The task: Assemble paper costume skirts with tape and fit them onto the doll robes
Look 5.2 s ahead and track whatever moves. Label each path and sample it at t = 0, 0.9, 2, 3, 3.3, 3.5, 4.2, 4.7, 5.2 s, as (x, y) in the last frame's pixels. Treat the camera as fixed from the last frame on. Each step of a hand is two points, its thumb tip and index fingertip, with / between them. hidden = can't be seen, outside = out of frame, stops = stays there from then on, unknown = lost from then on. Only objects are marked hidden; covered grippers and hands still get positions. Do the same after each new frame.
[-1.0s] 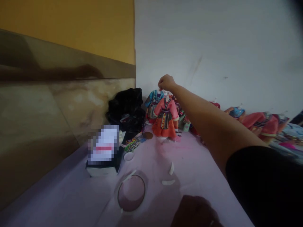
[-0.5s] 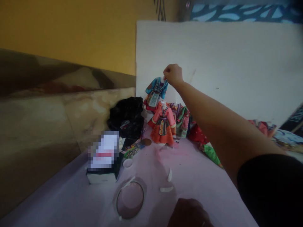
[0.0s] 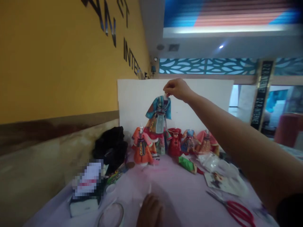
mini mannequin in turquoise robe: (159, 119) (208, 198) (205, 179) (201, 179) (208, 178) (210, 182) (204, 180) (203, 181) (207, 182)
paper skirt panel with purple waistband: (160, 122) (205, 215) (212, 207) outside (199, 214) (196, 215) (222, 222) outside (223, 223)
left hand: (165, 209)/(169, 211) (194, 186)/(192, 178) (197, 200)/(193, 200) outside (182, 207)/(178, 203) (186, 205)/(180, 206) (227, 220)/(214, 210) (216, 214)/(216, 216) (212, 212)/(215, 219)
right hand: (166, 91)/(164, 92) (213, 159)/(207, 158) (202, 148)/(201, 150) (197, 145)/(196, 146) (198, 148)/(199, 151) (201, 152)/(201, 155) (211, 172)/(204, 161) (216, 188)/(208, 173) (217, 182)/(217, 184)

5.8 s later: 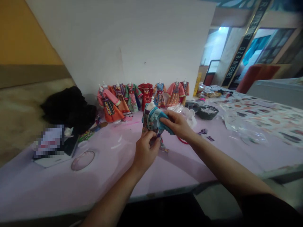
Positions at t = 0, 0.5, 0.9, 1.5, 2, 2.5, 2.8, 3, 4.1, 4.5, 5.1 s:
mini mannequin in turquoise robe: (154, 122) (153, 121) (153, 122) (160, 123) (165, 116) (162, 116) (158, 121) (157, 121) (150, 124) (151, 123) (153, 121)
paper skirt panel with purple waistband: (162, 145) (156, 155) (141, 170) stops
left hand: (158, 138)/(160, 141) (158, 144)/(155, 148) (149, 139)/(148, 139) (159, 120)/(165, 111) (170, 120)/(169, 115) (163, 116)/(166, 113) (158, 111)/(161, 103) (152, 109)/(155, 101) (144, 110)/(145, 103) (146, 111)/(143, 106) (151, 125)/(146, 124)
right hand: (160, 119)/(164, 122) (163, 115)/(166, 120) (170, 119)/(168, 121) (182, 113)/(180, 110) (184, 104)/(181, 100) (183, 108)/(181, 105) (183, 114)/(181, 109) (186, 115)/(184, 109) (151, 108)/(150, 102) (152, 105)/(144, 101) (162, 120)/(159, 115)

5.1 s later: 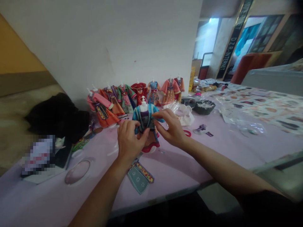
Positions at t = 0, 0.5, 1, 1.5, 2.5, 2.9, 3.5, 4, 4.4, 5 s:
left hand: (146, 128)/(140, 127) (141, 126)/(141, 127) (141, 125)/(140, 126) (142, 126)/(141, 127) (142, 129)/(143, 130) (142, 129)/(144, 128) (146, 129)/(148, 127) (145, 128)/(149, 121) (144, 116)/(137, 106) (151, 116)/(144, 104)
right hand: (156, 122)/(152, 118) (147, 127)/(149, 128) (147, 124)/(149, 127) (151, 124)/(152, 128) (149, 128)/(150, 131) (148, 132)/(147, 133) (149, 132)/(149, 133) (149, 128)/(154, 128) (151, 125)/(155, 124) (154, 122)/(159, 121)

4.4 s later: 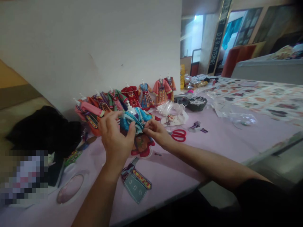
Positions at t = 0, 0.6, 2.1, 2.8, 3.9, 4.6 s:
paper skirt panel with purple waistband: (135, 182) (135, 182) (135, 183) (132, 179) (143, 163) (138, 182)
left hand: (132, 123)/(124, 113) (141, 121)/(133, 110) (130, 172)/(130, 170) (130, 175)/(130, 168) (126, 177)/(128, 178) (110, 188)/(107, 196)
right hand: (142, 130)/(147, 129) (145, 127)/(151, 125) (152, 153)/(153, 154) (137, 171)/(139, 169) (151, 150)/(152, 149) (157, 164)/(152, 158)

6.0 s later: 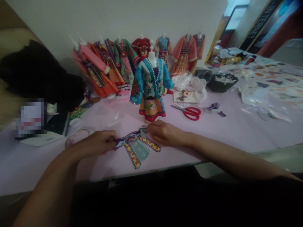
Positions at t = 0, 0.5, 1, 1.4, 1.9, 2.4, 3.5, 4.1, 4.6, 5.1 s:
paper skirt panel with purple waistband: (138, 146) (142, 147) (143, 149) (139, 148) stops
roll of white tape: (77, 138) (77, 138) (77, 138) (80, 137) (84, 136) hidden (118, 137) (108, 134) (105, 143) (107, 145)
red-handled scissors: (188, 112) (188, 112) (188, 112) (188, 112) (188, 112) (188, 112) (187, 112) (202, 110) (155, 135) (149, 134)
left hand: (116, 145)/(115, 148) (137, 141)/(144, 140) (139, 150)/(147, 143) (88, 137)/(91, 136) (81, 147)/(78, 145) unknown
right hand: (152, 136)/(146, 135) (150, 135)/(153, 136) (156, 145)/(153, 146) (161, 151)/(154, 153) (179, 135)/(175, 134) (153, 146)/(150, 139) (191, 114)/(189, 111) (200, 115)/(197, 107) (148, 147)/(144, 129) (146, 144)/(138, 133)

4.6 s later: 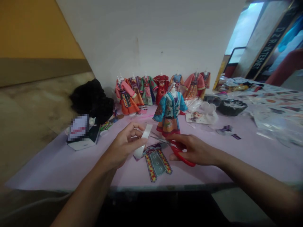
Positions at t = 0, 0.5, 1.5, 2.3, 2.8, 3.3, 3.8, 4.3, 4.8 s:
roll of white tape: (139, 147) (140, 149) hidden (114, 148) stops
red-handled scissors: (174, 147) (169, 145) (181, 156) (190, 158) (210, 140) (203, 139) (201, 137) stops
left hand: (149, 140)/(144, 132) (151, 142)/(146, 133) (129, 143)/(126, 143) (161, 139)/(157, 139) (165, 138)/(160, 141) (163, 138)/(160, 141) (163, 138)/(162, 140) (160, 136)/(160, 138) (161, 137)/(161, 138)
right hand: (170, 156)/(165, 141) (167, 154)/(160, 144) (179, 154)/(173, 146) (190, 157)/(185, 149) (210, 143)/(206, 139) (206, 139)/(202, 136) (166, 140)/(168, 140) (163, 136)/(163, 136) (164, 136)/(164, 133)

